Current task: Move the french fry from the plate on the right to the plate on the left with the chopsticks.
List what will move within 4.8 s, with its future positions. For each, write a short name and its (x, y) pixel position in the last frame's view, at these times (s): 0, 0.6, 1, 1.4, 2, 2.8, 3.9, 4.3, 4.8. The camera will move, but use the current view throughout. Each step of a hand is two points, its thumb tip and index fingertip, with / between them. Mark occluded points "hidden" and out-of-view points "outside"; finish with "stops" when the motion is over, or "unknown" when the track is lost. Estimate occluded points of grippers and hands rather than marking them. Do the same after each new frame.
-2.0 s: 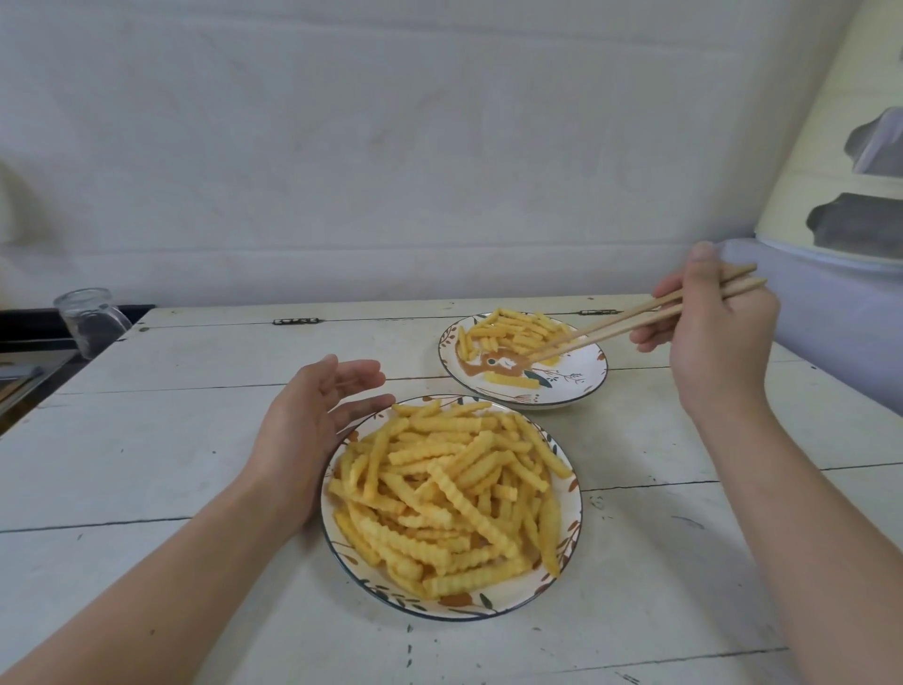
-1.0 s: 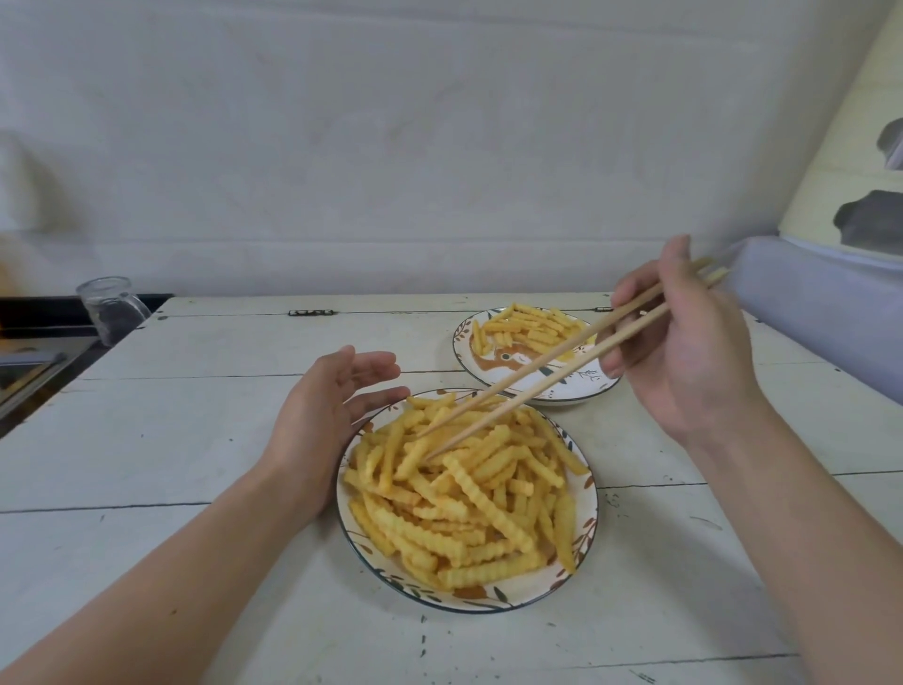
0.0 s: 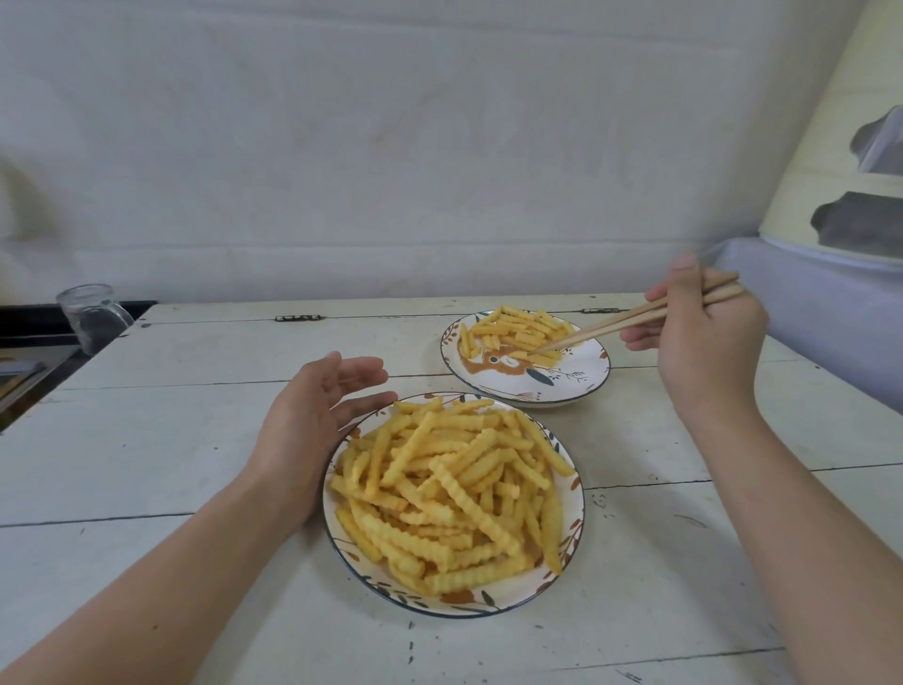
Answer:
pair of wooden chopsticks: (638, 315) (603, 314) (585, 336) (601, 306) (570, 322) (592, 314) (546, 334) (591, 315) (565, 344)
crinkle-cut french fry: (540, 356) (456, 353) (423, 468) stops
crinkle-cut french fry: hidden hidden hidden hidden hidden hidden (475, 340) (458, 336) (403, 427)
left hand: (329, 361)/(374, 371) (333, 361)/(377, 372) (332, 360)/(375, 370) (334, 363)/(379, 372) (336, 364)/(381, 372) (336, 363)/(380, 373) (337, 363)/(382, 372) (328, 355)/(380, 373) (314, 343)/(379, 370)
right hand: (687, 253)/(651, 299) (716, 234)/(663, 283) (674, 235)/(636, 292) (646, 266)/(613, 296) (616, 284)/(578, 315) (667, 264)/(630, 298) (577, 295)/(548, 326) (667, 266)/(620, 300) (639, 252)/(604, 307)

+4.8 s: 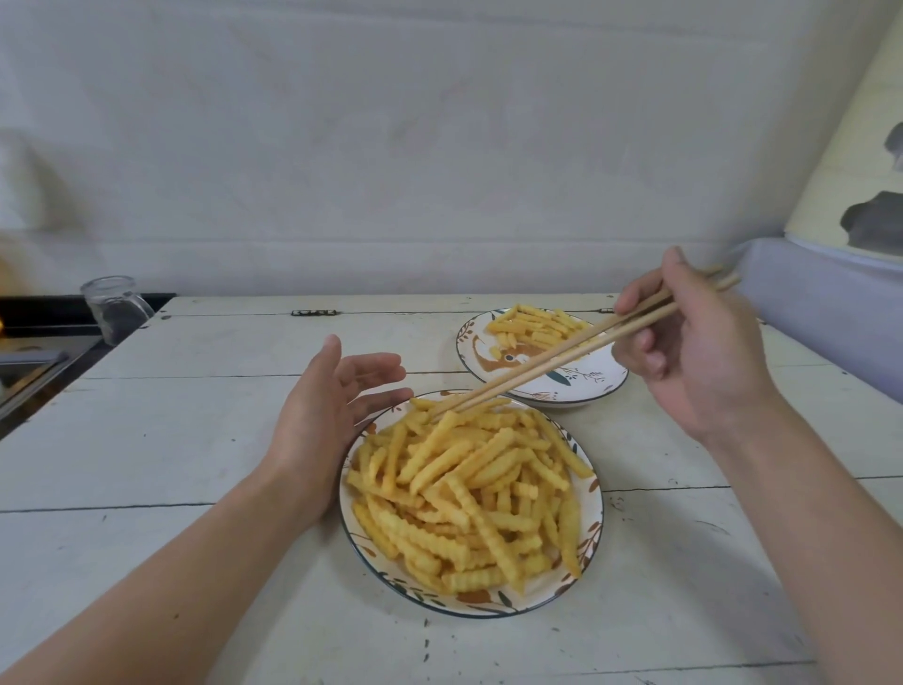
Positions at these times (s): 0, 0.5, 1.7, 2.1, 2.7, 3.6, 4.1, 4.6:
pair of wooden chopsticks: (587, 343) (604, 327) (644, 305) (597, 328) (614, 328) (572, 341) (640, 313) (634, 312)
crinkle-cut french fry: hidden hidden (504, 341) (505, 339) (456, 391) hidden hidden hidden
crinkle-cut french fry: hidden hidden hidden hidden (490, 353) (485, 352) (484, 354) (475, 415)
right hand: (666, 250)/(628, 306) (650, 280)/(612, 317) (708, 263)/(660, 297) (650, 286)/(606, 323) (698, 251)/(673, 298) (601, 291)/(569, 332) (728, 244)/(705, 286) (692, 267)/(661, 295)

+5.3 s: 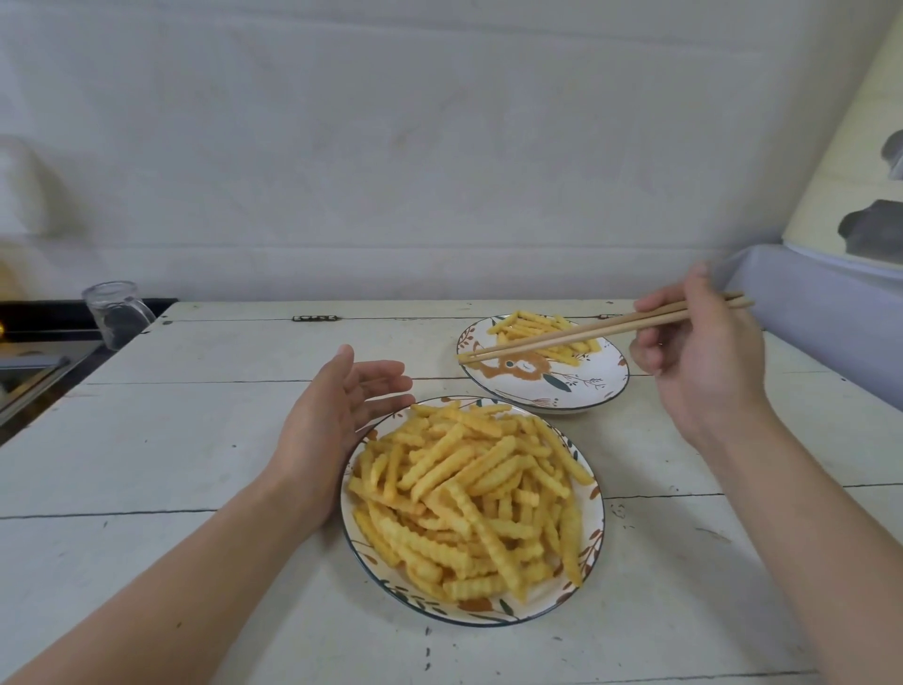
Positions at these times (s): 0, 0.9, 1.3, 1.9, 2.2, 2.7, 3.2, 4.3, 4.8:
pair of wooden chopsticks: (610, 328) (621, 327) (585, 339) (620, 341) (625, 338) (642, 322) (656, 322) (639, 323) (632, 319)
crinkle-cut french fry: hidden (503, 344) (505, 346) (480, 387) hidden hidden hidden hidden hidden
crinkle-cut french fry: hidden hidden hidden hidden hidden (556, 350) (560, 351) (516, 434) (516, 434)
left hand: (344, 350)/(398, 374) (340, 355)/(387, 380) (333, 359)/(375, 381) (338, 359)/(379, 381) (347, 361)/(385, 384) (350, 362)/(389, 386) stops
right hand: (695, 263)/(646, 308) (666, 284)/(633, 316) (627, 298)/(593, 332) (695, 274)/(673, 312) (702, 271)/(671, 314) (698, 273)/(655, 311) (729, 264)/(669, 307) (693, 274)/(649, 312) (704, 273)/(643, 311)

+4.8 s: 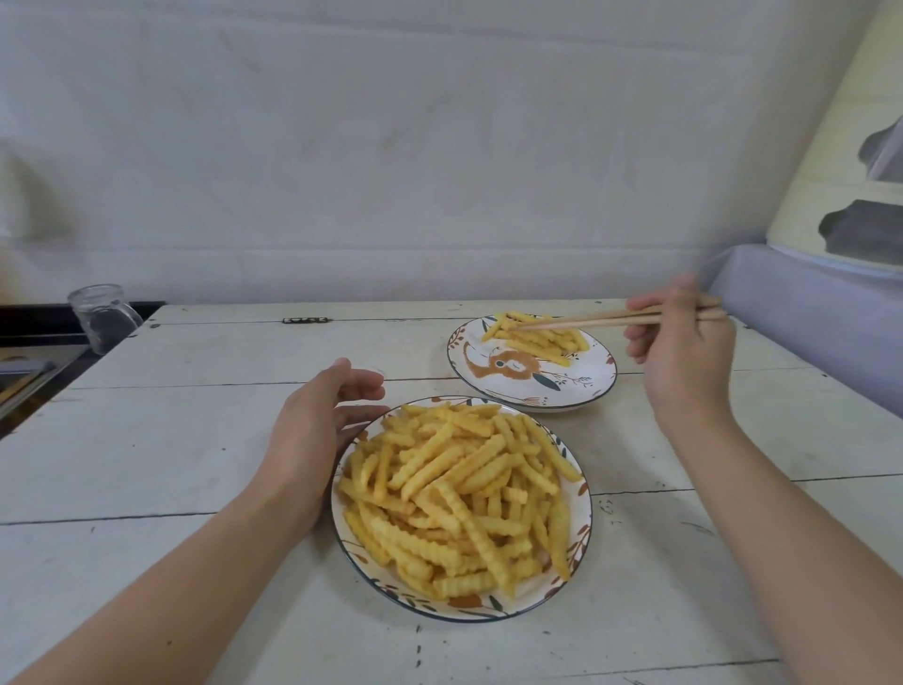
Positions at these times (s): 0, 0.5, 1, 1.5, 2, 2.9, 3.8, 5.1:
pair of wooden chopsticks: (618, 318) (627, 345) (620, 323) (629, 329) (620, 332) (654, 314) (636, 326) (605, 324)
crinkle-cut french fry: (511, 326) (500, 424) hidden hidden hidden hidden hidden hidden
crinkle-cut french fry: hidden (541, 354) (541, 354) (544, 354) (533, 364) (502, 426) (502, 426) hidden
crinkle-cut french fry: hidden hidden hidden hidden hidden hidden (522, 365) (504, 421)
right hand: (687, 272)/(629, 310) (717, 248)/(679, 306) (678, 269)/(633, 311) (675, 275)/(637, 313) (667, 278)/(625, 322) (713, 263)/(672, 300) (688, 270)/(646, 312) (645, 282)/(614, 314)

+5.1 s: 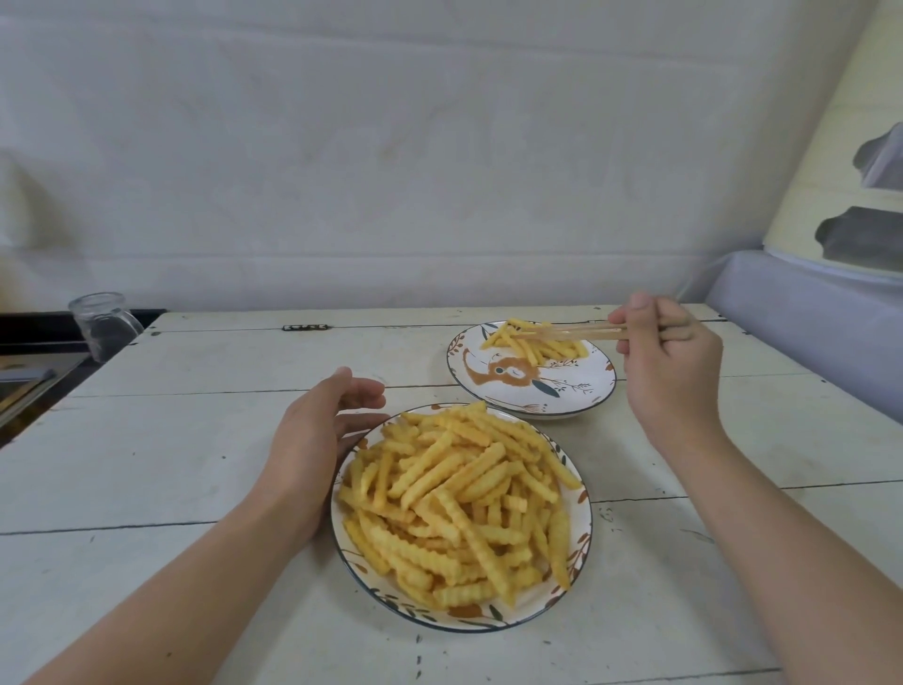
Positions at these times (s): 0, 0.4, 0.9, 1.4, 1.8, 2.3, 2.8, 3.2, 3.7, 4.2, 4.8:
pair of wooden chopsticks: (604, 332) (596, 331) (616, 338) (574, 353) (622, 331) (644, 318) (623, 321) (601, 333) (569, 342) (610, 325) (526, 367)
crinkle-cut french fry: (525, 347) (525, 344) (474, 397) (520, 427) stops
crinkle-cut french fry: hidden hidden hidden hidden (518, 342) (505, 333) (473, 410) stops
crinkle-cut french fry: hidden hidden hidden hidden hidden hidden hidden (499, 342) (500, 343) (490, 337) (388, 426)
right hand: (642, 290)/(612, 321) (635, 295)/(603, 323) (718, 254)/(677, 305) (666, 268)/(623, 320) (678, 281)/(640, 320) (737, 265)/(680, 305) (716, 256)/(676, 299) (645, 288)/(613, 321) (608, 301)/(583, 341) (670, 292)/(628, 316) (600, 287)/(562, 342)

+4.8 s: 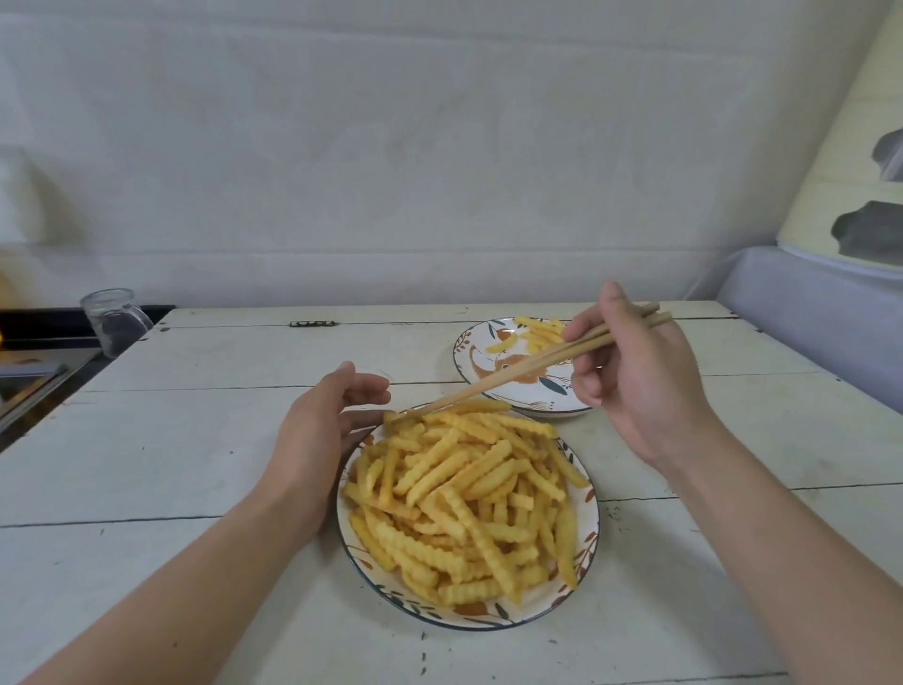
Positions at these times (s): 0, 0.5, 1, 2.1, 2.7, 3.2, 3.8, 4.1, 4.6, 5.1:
pair of wooden chopsticks: (533, 364) (614, 330) (588, 332) (628, 330) (620, 324) (564, 362) (606, 320) (612, 325) (591, 340) (618, 303)
crinkle-cut french fry: (501, 346) (501, 346) (505, 344) (488, 406) stops
crinkle-cut french fry: hidden hidden hidden (539, 346) (494, 346) (412, 443) hidden hidden hidden hidden
crinkle-cut french fry: hidden hidden hidden hidden hidden hidden (542, 327) (542, 327) (547, 328) (498, 324)
right hand: (610, 283)/(570, 339) (662, 286)/(627, 318) (632, 294)/(595, 324) (684, 277)/(642, 317) (709, 268)/(659, 310) (653, 262)/(621, 317) (653, 280)/(616, 308) (652, 287)/(617, 309) (595, 315)/(586, 338) (748, 257)/(709, 290)

